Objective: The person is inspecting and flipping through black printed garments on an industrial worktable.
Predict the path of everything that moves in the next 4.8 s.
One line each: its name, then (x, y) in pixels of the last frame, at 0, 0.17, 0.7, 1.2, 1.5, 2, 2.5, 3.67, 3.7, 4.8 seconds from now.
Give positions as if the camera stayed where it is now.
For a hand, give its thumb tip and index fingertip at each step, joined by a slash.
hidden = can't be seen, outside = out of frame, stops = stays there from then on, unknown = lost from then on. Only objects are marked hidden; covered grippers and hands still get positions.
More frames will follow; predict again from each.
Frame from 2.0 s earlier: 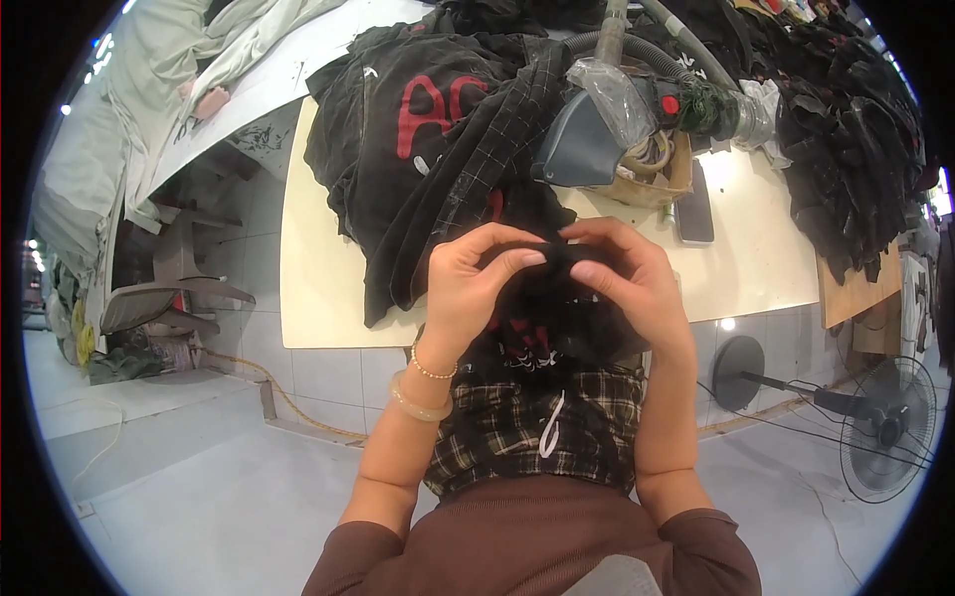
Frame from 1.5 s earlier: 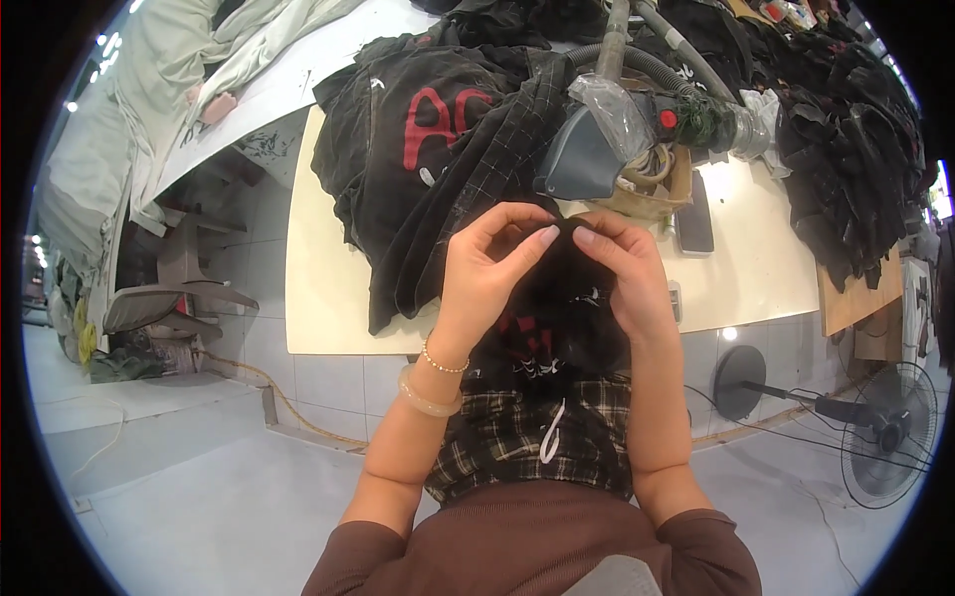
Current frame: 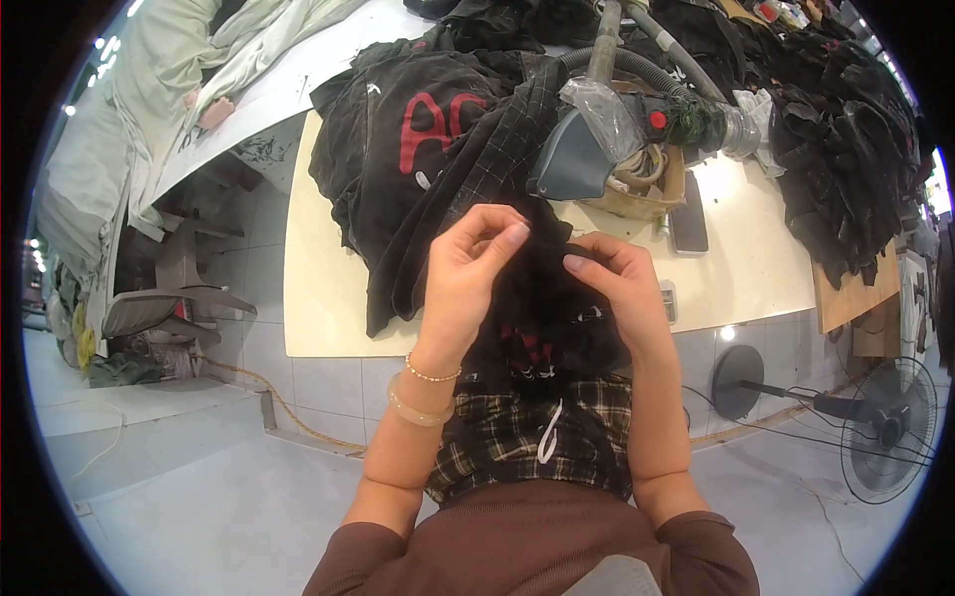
black garment with red print and checked panel: (549, 305) (544, 306) (548, 304) (552, 304) (547, 303) (551, 298) (550, 295) (544, 314) (541, 314) (539, 338)
left hand: (520, 228)/(524, 225) (479, 211)/(494, 211) (525, 244)/(531, 230) (526, 241)/(518, 242) (509, 221)/(512, 220) (539, 234)/(535, 222) (539, 213)/(540, 207) (444, 261)/(514, 228) (428, 253)/(503, 221) (415, 347)/(474, 259)
right hand: (568, 261)/(563, 256) (568, 261)/(564, 255) (564, 254)/(557, 248) (568, 251)/(560, 246) (568, 252)/(561, 246) (569, 231)/(558, 222) (574, 218)/(563, 205) (580, 279)/(581, 247) (578, 276)/(584, 246) (596, 319)/(570, 304)

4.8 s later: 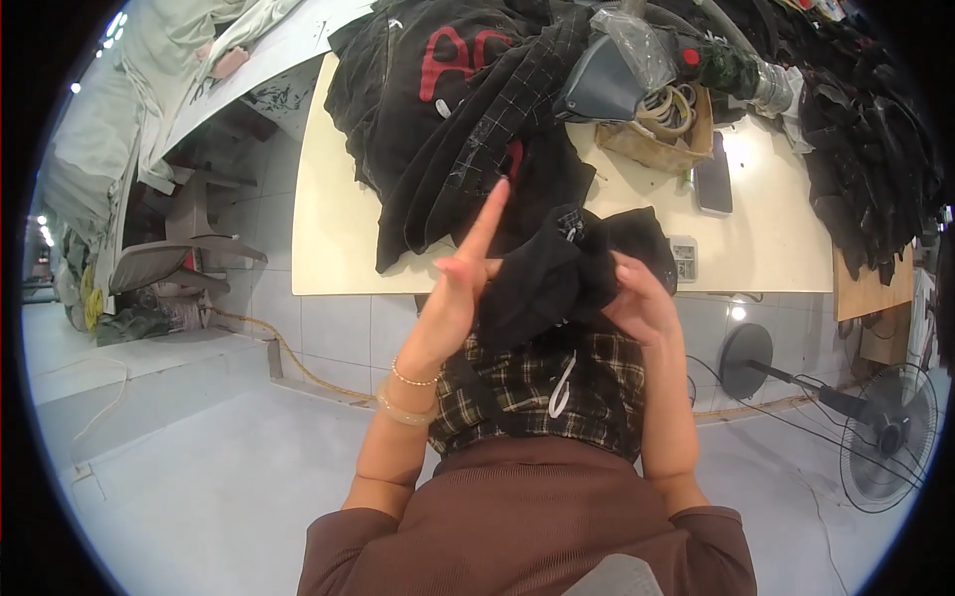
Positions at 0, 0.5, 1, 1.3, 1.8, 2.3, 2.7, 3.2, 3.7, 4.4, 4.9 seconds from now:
black garment with red print and checked panel: (560, 277) (572, 287) (588, 272) (583, 273) (574, 242) (566, 249) (567, 234) (568, 228) (571, 227) (567, 223) (572, 261)
left hand: (427, 266)/(495, 190) (560, 280)/(528, 169) (573, 266)/(565, 176) (570, 268)/(574, 192) (534, 204)/(518, 191) (528, 212)/(526, 200) (526, 166)/(528, 139) (534, 162)/(527, 153) (542, 154)/(528, 148) (544, 145)/(530, 144) (646, 360)/(647, 317)
right hand: (618, 266)/(592, 248) (598, 261)/(611, 243) (619, 222)/(611, 232) (587, 275)/(580, 243) (612, 217)/(637, 213) (598, 226)/(620, 217) (617, 185)/(622, 168) (609, 176)/(614, 153) (611, 168)/(617, 149) (610, 172)/(617, 153) (671, 207)/(680, 192)

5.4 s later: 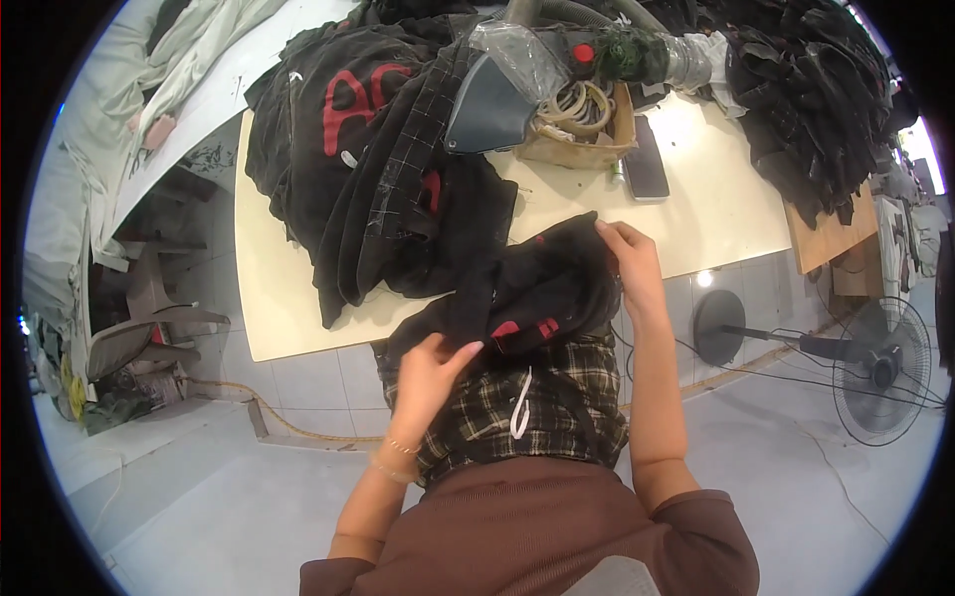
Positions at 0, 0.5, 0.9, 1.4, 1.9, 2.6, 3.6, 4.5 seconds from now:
black garment with red print and checked panel: (530, 295) (499, 311) (540, 301) (546, 311) (515, 319) (492, 264) (507, 281) (489, 269)
left hand: (465, 342)/(448, 351) (320, 314)/(316, 311) (410, 320)/(411, 326) (517, 348)/(492, 325) (288, 336)/(218, 319) (429, 313)/(421, 298) (470, 272)/(476, 252) (433, 185)/(435, 166)
right hand: (605, 220)/(596, 242) (644, 196)/(630, 183) (660, 230)/(669, 225) (573, 287)/(589, 268) (708, 259)/(711, 223) (625, 272)/(634, 249) (618, 238)/(628, 232) (527, 180)/(525, 157)

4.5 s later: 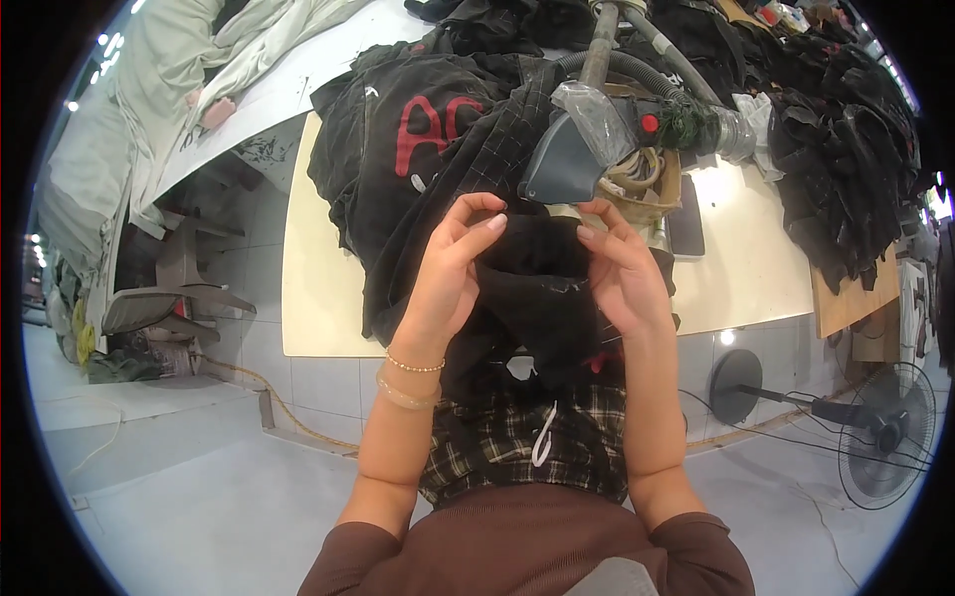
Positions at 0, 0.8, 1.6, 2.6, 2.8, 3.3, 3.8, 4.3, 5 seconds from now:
left hand: (497, 221)/(500, 204) (517, 228)/(515, 215) (510, 218)/(501, 208) (521, 210)/(508, 209) (527, 209)/(515, 212) (530, 266)/(513, 235) (532, 261)/(517, 235) (521, 219)/(502, 213) (533, 220)/(516, 211)
right hand: (582, 229)/(582, 207) (566, 233)/(586, 232) (546, 215)/(576, 235) (560, 225)/(589, 258) (565, 228)/(594, 266) (590, 256)/(598, 243) (578, 252)/(584, 237) (542, 217)/(572, 231) (558, 222)/(576, 230)

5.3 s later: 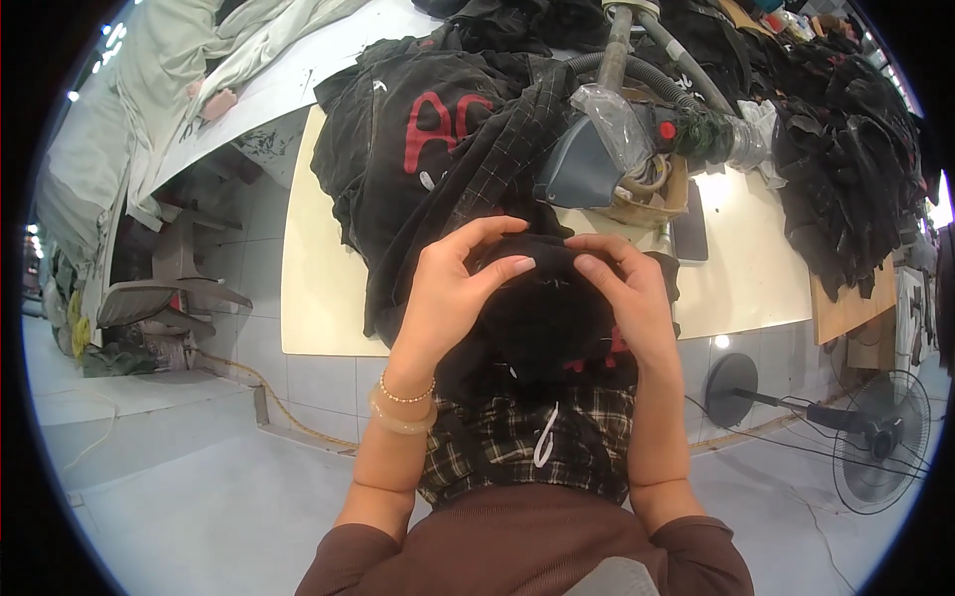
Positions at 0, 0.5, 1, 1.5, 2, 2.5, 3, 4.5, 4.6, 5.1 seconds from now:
black garment with red print and checked panel: (543, 310) (547, 306) (545, 298) (546, 299) (546, 302) (543, 316) (548, 315) (556, 326) (563, 325) (567, 321)
left hand: (528, 262)/(522, 239) (525, 247)/(511, 236) (516, 227)/(508, 222) (533, 218)/(515, 217) (530, 227)/(513, 226) (524, 272)/(517, 270) (521, 272)/(512, 273) (538, 322)/(533, 301) (544, 313)/(551, 291) (523, 303)/(535, 297)
right hand: (577, 259)/(577, 248) (580, 257)/(604, 247) (586, 237)/(617, 247) (587, 238)/(617, 247) (583, 248)/(612, 253) (562, 279)/(572, 270) (590, 242)/(578, 245) (571, 332)/(588, 310) (553, 338)/(571, 314) (609, 305)/(598, 303)

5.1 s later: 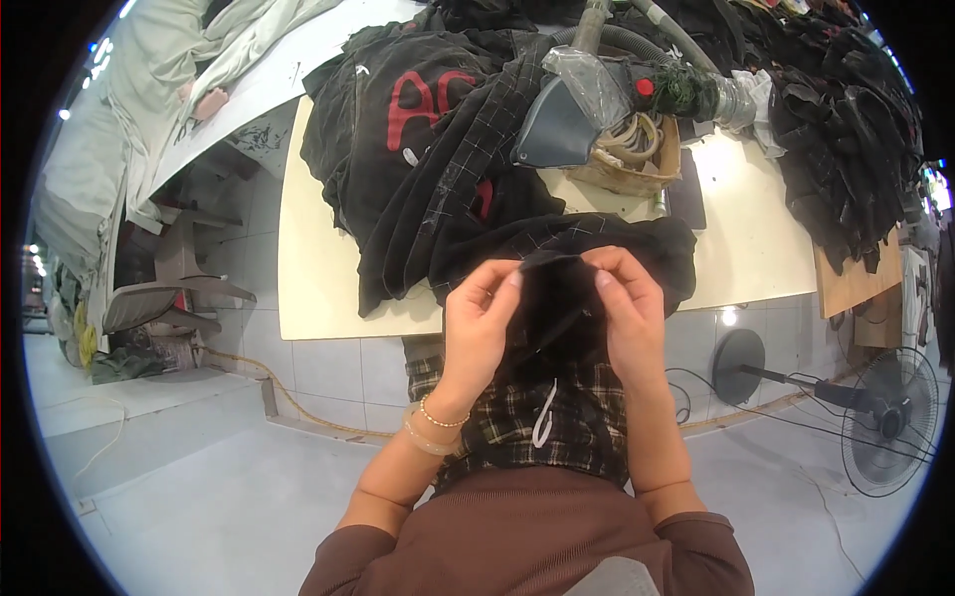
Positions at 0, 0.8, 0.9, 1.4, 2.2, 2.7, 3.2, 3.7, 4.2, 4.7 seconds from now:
black garment with red print and checked panel: (558, 291) (559, 282) (560, 281) (552, 277) (552, 272) (549, 277) (541, 273) (546, 279) (574, 321) (566, 303)
left hand: (513, 274)/(525, 268) (539, 280)/(534, 227) (538, 273)/(531, 226) (516, 214)/(512, 198) (521, 194)/(518, 181) (511, 211)/(507, 194) (418, 252)/(414, 251) (485, 266)/(488, 250) (330, 278)/(325, 254) (505, 356)/(482, 347)
right hand: (602, 272)/(590, 272) (650, 206)/(644, 204) (645, 205)/(642, 200) (577, 215)/(595, 214) (577, 199)/(596, 213) (588, 215)/(601, 212) (660, 271)/(667, 253) (549, 294)/(565, 256) (862, 348)/(849, 336) (605, 313)/(602, 284)

